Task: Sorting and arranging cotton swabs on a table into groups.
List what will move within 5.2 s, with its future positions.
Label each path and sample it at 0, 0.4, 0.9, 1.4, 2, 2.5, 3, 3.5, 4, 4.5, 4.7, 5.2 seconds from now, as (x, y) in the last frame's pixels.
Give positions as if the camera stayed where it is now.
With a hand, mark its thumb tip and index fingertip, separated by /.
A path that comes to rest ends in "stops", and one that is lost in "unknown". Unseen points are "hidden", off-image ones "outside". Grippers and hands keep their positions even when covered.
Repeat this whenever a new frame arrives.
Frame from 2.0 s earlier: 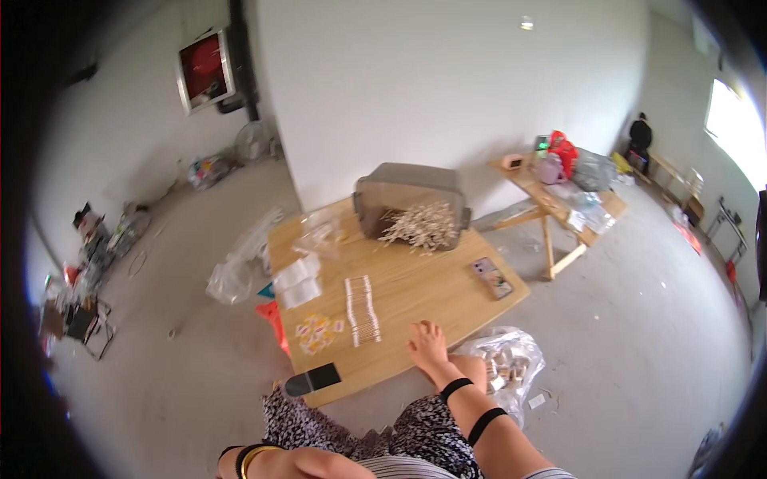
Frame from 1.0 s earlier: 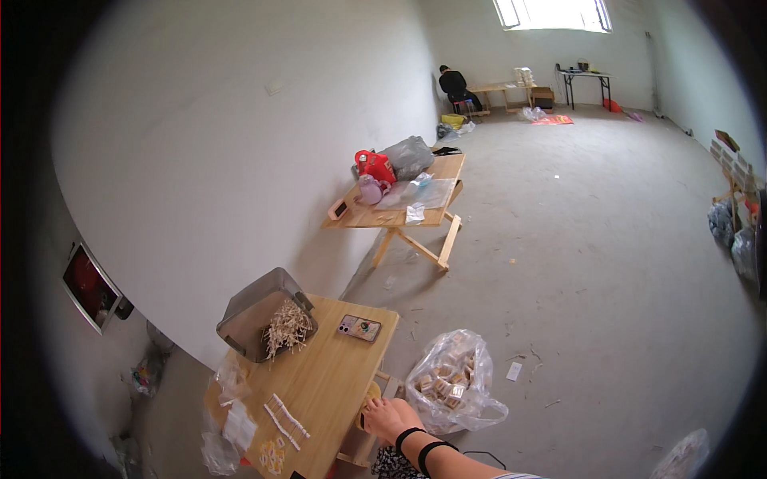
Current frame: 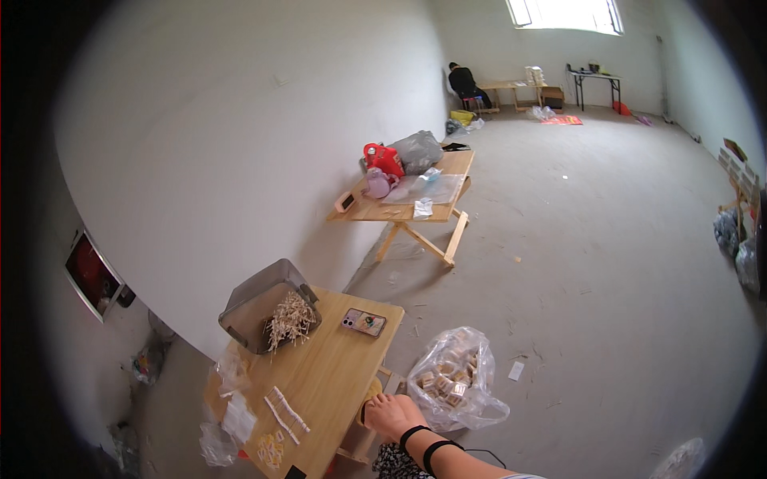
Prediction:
left hand: outside outside (300, 452)/(298, 450) (297, 430)/(298, 427) (301, 426)/(300, 427) (309, 429)/(299, 422) unknown
right hand: (372, 416)/(373, 414) (368, 415)/(370, 406) (338, 421)/(333, 408) (330, 422)/(325, 407) (329, 421)/(325, 407) (330, 421)/(325, 407) (332, 422)/(326, 407) (332, 421)/(326, 407) (331, 422)/(325, 408) (332, 422)/(326, 409) (332, 421)/(326, 408) (326, 445)/(314, 420)

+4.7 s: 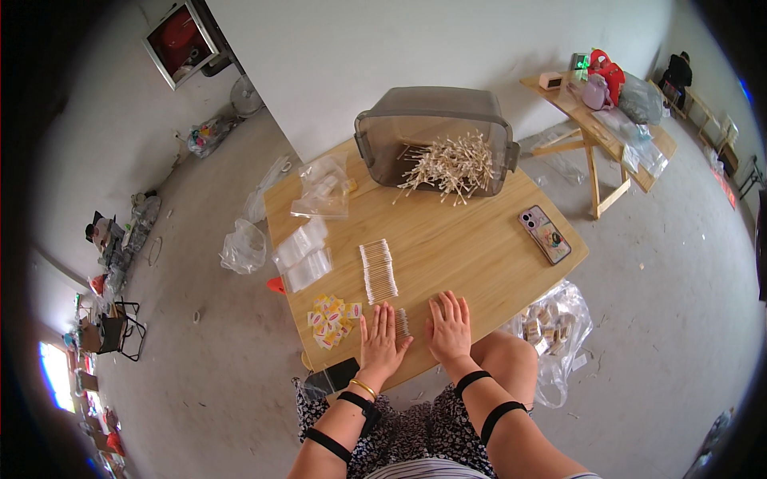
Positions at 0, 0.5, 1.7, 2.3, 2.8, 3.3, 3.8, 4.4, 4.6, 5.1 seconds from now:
left hand: (412, 338)/(389, 306) (401, 335)/(377, 308) (404, 340)/(385, 317) (402, 343)/(375, 317) unknown
right hand: (431, 321)/(434, 300) (405, 344)/(411, 308) (404, 335)/(402, 310) (402, 346)/(410, 310) (397, 345)/(406, 310) (402, 342)/(406, 307) (411, 336)/(413, 304) (398, 349)/(404, 314) stops

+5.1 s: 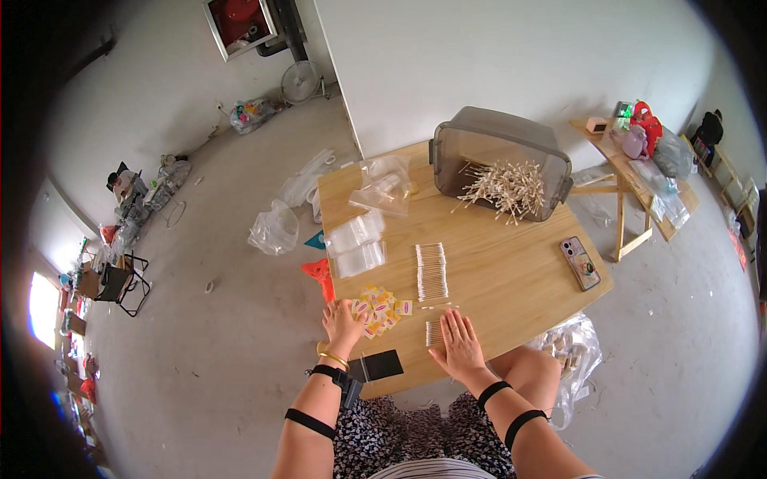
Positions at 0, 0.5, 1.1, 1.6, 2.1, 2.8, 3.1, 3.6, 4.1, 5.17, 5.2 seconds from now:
bunch of cotton swabs: (440, 333) (440, 334) (429, 341) (421, 347) (422, 347) (424, 347) (401, 359) (375, 369) (367, 367) (356, 374) (356, 374)
small yellow and white label: (358, 309) (366, 304) (383, 332) (399, 356) (410, 339) (419, 344) (397, 356) (381, 361) (365, 366) (353, 373) (353, 373)
left hand: (365, 316)/(349, 303) (370, 310)/(360, 305) (382, 383)/(380, 382) (392, 351)/(392, 344) (411, 338)/(406, 333) (373, 368)/(356, 371) (363, 361)/(353, 361) (367, 366)/(362, 368) (361, 361)/(356, 362) (350, 371)/(342, 369) (344, 372)/(336, 369)

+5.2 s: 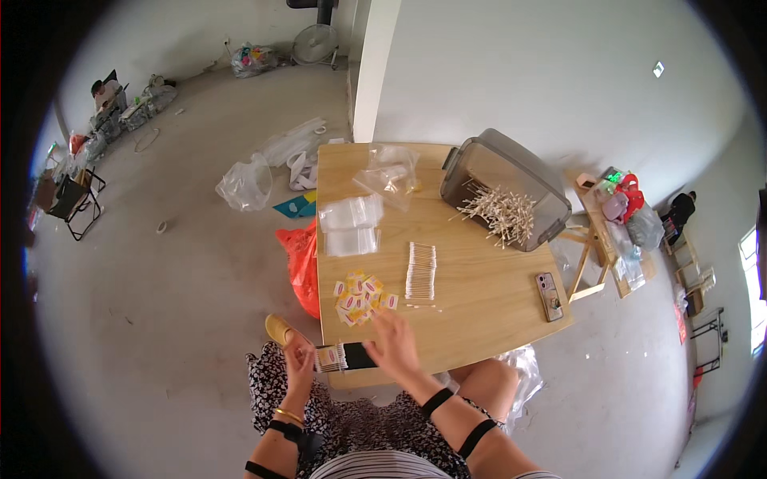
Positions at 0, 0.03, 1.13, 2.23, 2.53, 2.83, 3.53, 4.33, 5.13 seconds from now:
bunch of cotton swabs: (419, 285) (419, 285) (422, 285) (423, 291) (425, 301) (424, 308) (425, 313) (422, 314) (414, 311)
left hand: (315, 350)/(305, 346) (309, 350)/(299, 345) (399, 349)/(392, 324) (424, 317)/(413, 286) (420, 326)/(410, 294) (417, 335)/(410, 303) (426, 340)/(415, 304) (421, 335)/(405, 301) (418, 329)/(399, 295)
right hand: (368, 343)/(378, 316) (379, 334)/(388, 310) (427, 292)/(422, 284) (429, 292)/(422, 277) (445, 311)/(448, 293) (431, 330)/(446, 305) (421, 337)/(443, 307) (437, 311)/(447, 293) (409, 332)/(426, 302)

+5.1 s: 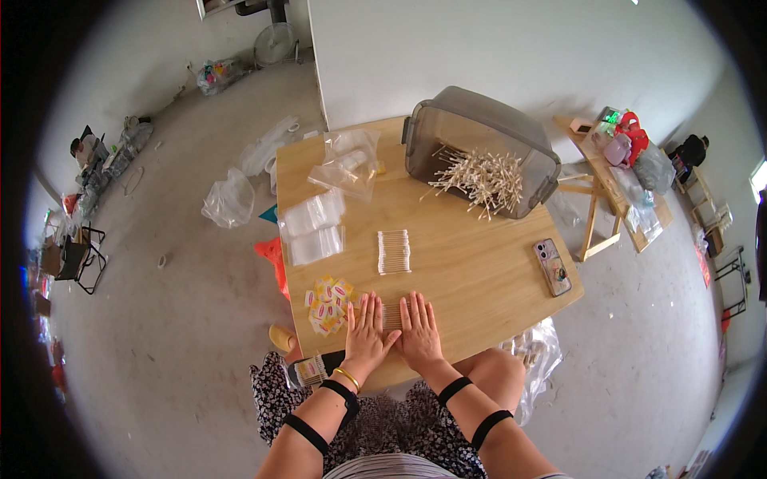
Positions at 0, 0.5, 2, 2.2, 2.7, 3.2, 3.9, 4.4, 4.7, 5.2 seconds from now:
bunch of cotton swabs: (391, 314) (396, 317) (394, 317) (393, 319) (392, 321) (344, 364) (328, 368) (330, 366) (325, 367) (321, 370)
left hand: (400, 331)/(376, 298) (405, 335)/(390, 303) (390, 326)/(372, 298) (395, 334)/(373, 301) (363, 337)/(336, 309) (292, 358)/(298, 356) (297, 350)/(310, 366) (299, 350)/(307, 363) (299, 350)/(309, 361) (316, 356)/(311, 355)
right hand: (394, 335)/(406, 300) (388, 334)/(404, 301) (385, 335)/(405, 299) (387, 335)/(404, 300) (385, 335)/(400, 302) (349, 372)/(353, 340) (336, 378)/(338, 345) (339, 381)/(347, 342) (328, 385)/(335, 345) unknown

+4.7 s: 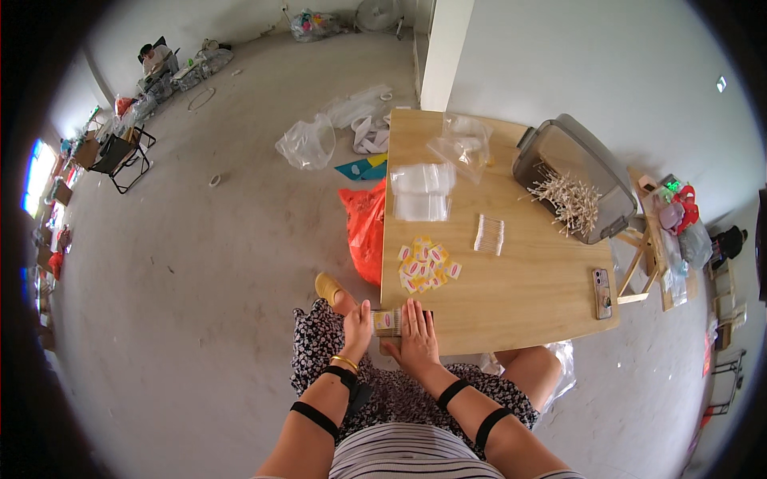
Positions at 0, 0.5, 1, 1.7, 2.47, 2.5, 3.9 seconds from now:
bunch of cotton swabs: (488, 243) (488, 243) (488, 243) (487, 243) (477, 283) (478, 286) (477, 301)
left hand: (366, 300)/(366, 314) (380, 310)/(372, 309) (378, 316)/(361, 294) (411, 324)/(405, 306) (463, 338)/(459, 308) (467, 336)/(465, 304) (470, 327)/(470, 290)

